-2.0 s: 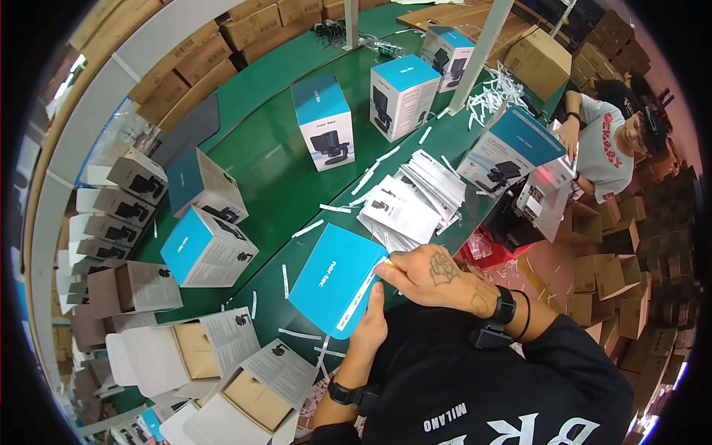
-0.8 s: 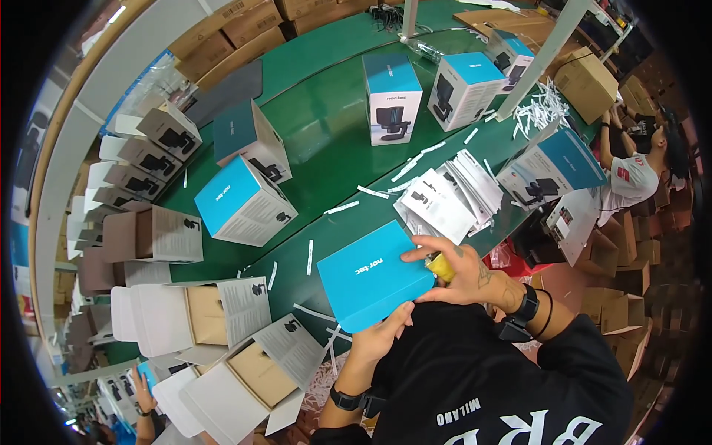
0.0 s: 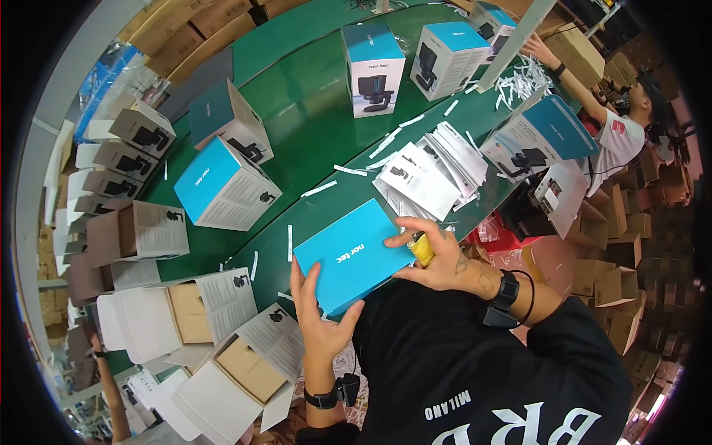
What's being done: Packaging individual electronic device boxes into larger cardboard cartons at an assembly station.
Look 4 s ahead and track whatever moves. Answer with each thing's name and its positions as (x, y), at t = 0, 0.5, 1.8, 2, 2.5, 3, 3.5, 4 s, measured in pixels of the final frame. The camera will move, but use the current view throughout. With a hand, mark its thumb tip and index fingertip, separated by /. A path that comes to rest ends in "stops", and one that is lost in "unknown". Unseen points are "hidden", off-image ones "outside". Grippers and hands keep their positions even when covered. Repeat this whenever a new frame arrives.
teal and white product box: (353, 257) (347, 259) (355, 259) (358, 255) (346, 251) (324, 105) (310, 88) (332, 86)
yellow utility knife: (421, 249) (423, 276) (413, 268) (415, 263) (391, 257) (436, 220) (426, 209) (416, 189)
white instruction leaflet: (419, 181) (419, 181) (419, 181) (419, 181) (419, 181) (419, 181) (405, 174) (404, 158)
left hand: (358, 303)/(317, 266) (347, 313)/(328, 277) (357, 296)/(346, 244) (358, 290)/(346, 252) (360, 274)/(330, 254) (331, 104)/(305, 92) (320, 91)/(299, 82) (340, 333)/(329, 319)
right hand: (396, 275)/(397, 219) (413, 273)/(400, 251) (405, 268)/(389, 259) (399, 266)/(384, 251) (387, 264)/(388, 249) (426, 222)/(423, 216) (415, 212)/(409, 205) (413, 193)/(410, 178)

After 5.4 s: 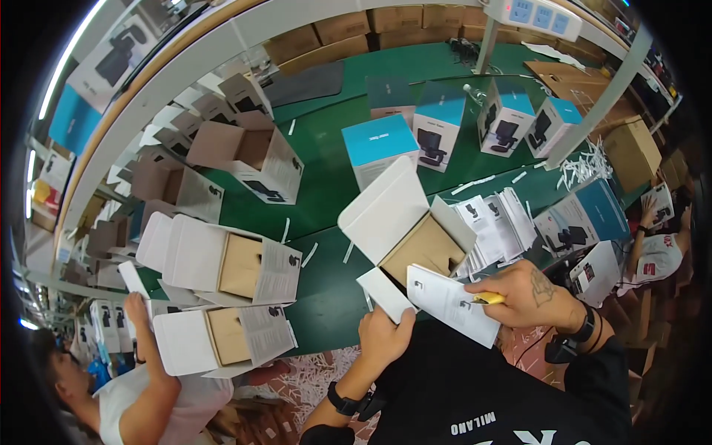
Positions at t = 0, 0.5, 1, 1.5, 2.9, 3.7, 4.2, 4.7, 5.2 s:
teal and white product box: (417, 254) (399, 267) (392, 277) (394, 275) (395, 276) (392, 273) (389, 271) (386, 269) (379, 270)
yellow utility knife: (487, 298) (434, 277) (467, 258) (470, 264) (433, 253) (376, 269) (350, 282) (361, 267) (460, 207)
left hand: (408, 311)/(400, 310) (376, 309)/(369, 296) (357, 320)/(349, 305) (343, 306)/(337, 288) (423, 309)/(409, 271) (423, 299)/(415, 285) (417, 301)/(413, 289) (420, 297)/(413, 288) (412, 297)/(403, 283)
right hand: (489, 306)/(470, 291) (418, 281)/(407, 261) (448, 270)/(448, 241) (448, 273)/(447, 247) (431, 261)/(447, 259) (379, 268)/(383, 262) (355, 287)/(359, 274) (360, 276)/(365, 264) (456, 212)/(466, 179)

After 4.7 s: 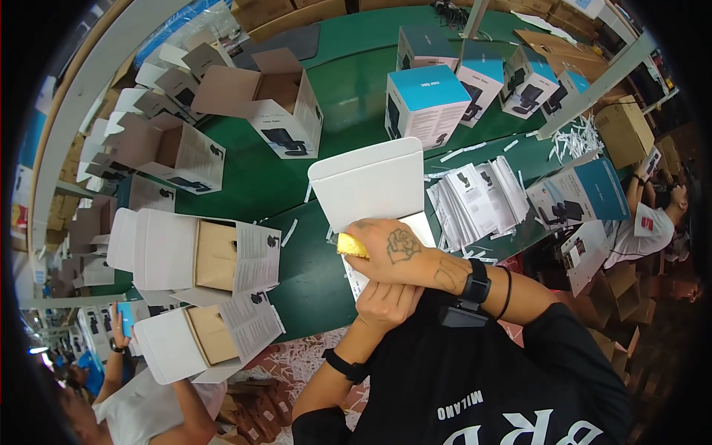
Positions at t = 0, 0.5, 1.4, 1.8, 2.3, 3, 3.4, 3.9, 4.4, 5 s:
yellow utility knife: (352, 246) (464, 176) (452, 277) (454, 298) (452, 299) (442, 274) (488, 264) (443, 250) (437, 263) (441, 284)
white adhesive backing strip: hidden hidden (382, 273) (388, 273) (388, 274) (387, 277) (413, 308) hidden hidden hidden
left hand: (419, 278)/(412, 269) (410, 278)/(401, 263) (384, 278)/(390, 257) (391, 281)/(398, 259) (390, 279)/(401, 262) (395, 277)/(404, 260) (401, 279)/(407, 264) (401, 279)/(388, 245) (367, 326)/(361, 302) (371, 293)/(356, 269)
right hand: (351, 256)/(356, 242) (459, 182)/(471, 146) (451, 283)/(456, 280) (439, 280)/(438, 289) (437, 276)/(433, 288) (434, 290)/(454, 275) (456, 286)/(459, 270) (426, 270)/(423, 234) (417, 269)/(421, 248) (429, 282)/(421, 265)

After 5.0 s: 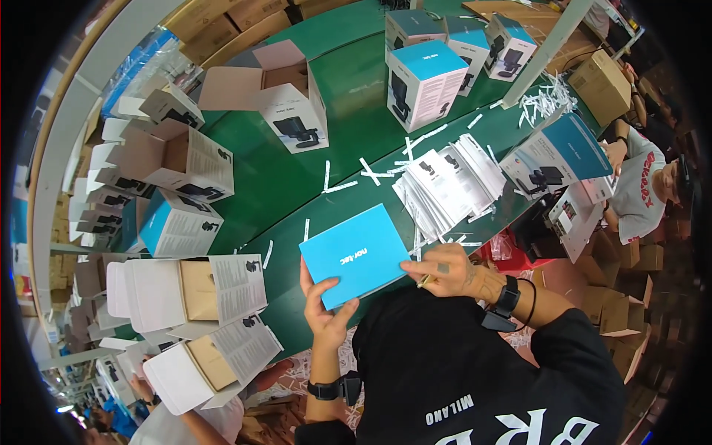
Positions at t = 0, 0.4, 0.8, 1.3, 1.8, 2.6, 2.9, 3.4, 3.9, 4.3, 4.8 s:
teal and white product box: (355, 255) (358, 249) (357, 243) (366, 248) (379, 264) (238, 127) (250, 119) (252, 111) stops
teal and white product box: (293, 107) (293, 107) (293, 107) (293, 107) (293, 107) (291, 62) (306, 61) (299, 205) (302, 220) (309, 244) (295, 262)
yellow utility knife: (424, 279) (420, 278) (412, 282) (410, 278) (426, 270) (317, 87) (314, 91) (328, 306) (431, 217) (486, 233) (324, 307)
left hand: (356, 300)/(337, 279) (356, 296)/(335, 271) (385, 277)/(366, 225) (393, 279)/(371, 205) (360, 320)/(370, 257) (250, 147)/(219, 131) (273, 144)/(243, 127) (333, 249)/(303, 240) (279, 268)/(286, 256) (299, 298)/(307, 284) (303, 312)/(306, 295)
right hand: (413, 278)/(398, 264) (414, 267)/(399, 263) (399, 274)/(395, 268) (397, 275)/(399, 265) (418, 272)/(411, 263) (311, 99)/(315, 90) (308, 97)/(313, 90) (326, 294)/(321, 291) (430, 219)/(435, 209) (434, 220)/(452, 237) (312, 313)/(315, 297)

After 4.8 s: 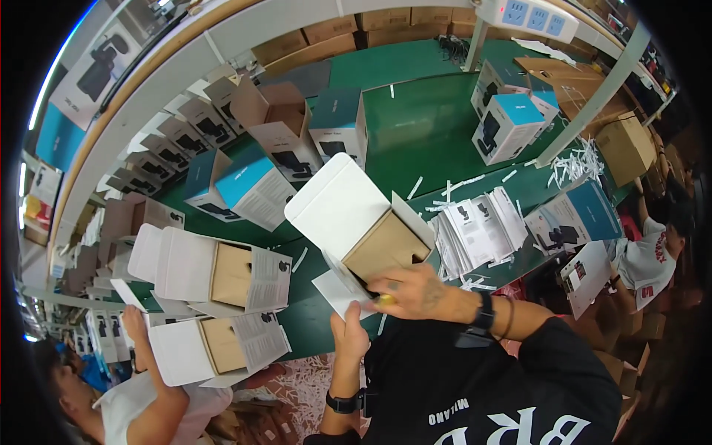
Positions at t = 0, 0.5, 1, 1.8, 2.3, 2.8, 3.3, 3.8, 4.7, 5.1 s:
teal and white product box: (382, 254) (373, 268) (377, 267) (368, 265) (355, 261) (346, 273) (347, 268) (344, 272) (360, 277) (366, 279)
yellow utility knife: (385, 299) (428, 248) (426, 249) (422, 267) (404, 271) (348, 275) (329, 281) (356, 274) (437, 288) (429, 313)
left hand: (355, 304)/(357, 291) (363, 295)/(334, 259) (411, 300)/(385, 259) (407, 298)/(381, 263) (401, 286)/(381, 269) (401, 291)/(388, 283) (395, 295)/(388, 288) (394, 296)/(384, 293) (384, 301)/(391, 289) (390, 307)/(393, 294)
right hand: (373, 303)/(379, 289) (406, 265)/(415, 238) (426, 256)/(426, 250) (411, 282)/(430, 279) (403, 280)/(406, 270) (350, 278)/(352, 269) (336, 288)/(339, 276) (348, 283)/(349, 274) (424, 297)/(428, 288) (419, 312)/(421, 322)

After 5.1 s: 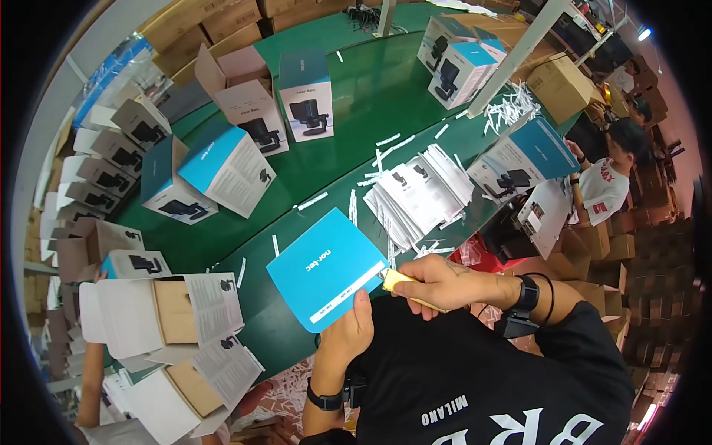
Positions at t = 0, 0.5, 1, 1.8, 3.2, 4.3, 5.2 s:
teal and white product box: (327, 269) (325, 271) (325, 272) (325, 268) (314, 277) (313, 276) (182, 212)
teal and white product box: (250, 106) (250, 106) (250, 106) (250, 106) (250, 106) (250, 106) (302, 79)
yellow utility knife: (405, 287) (407, 304) (382, 279) (397, 247) (385, 295) (376, 279) hidden
left hand: (362, 293)/(360, 277) (359, 292)/(362, 279) (362, 291)/(360, 275) (363, 292)/(356, 277) (323, 320)/(295, 288) (312, 321)/(311, 267) (191, 209)/(156, 222)
right hand: (395, 290)/(399, 299) (385, 290)/(385, 307) (375, 280)/(391, 299) (391, 286)/(373, 246) (368, 290)/(357, 281) (361, 286)/(354, 277) (296, 70)/(299, 55)

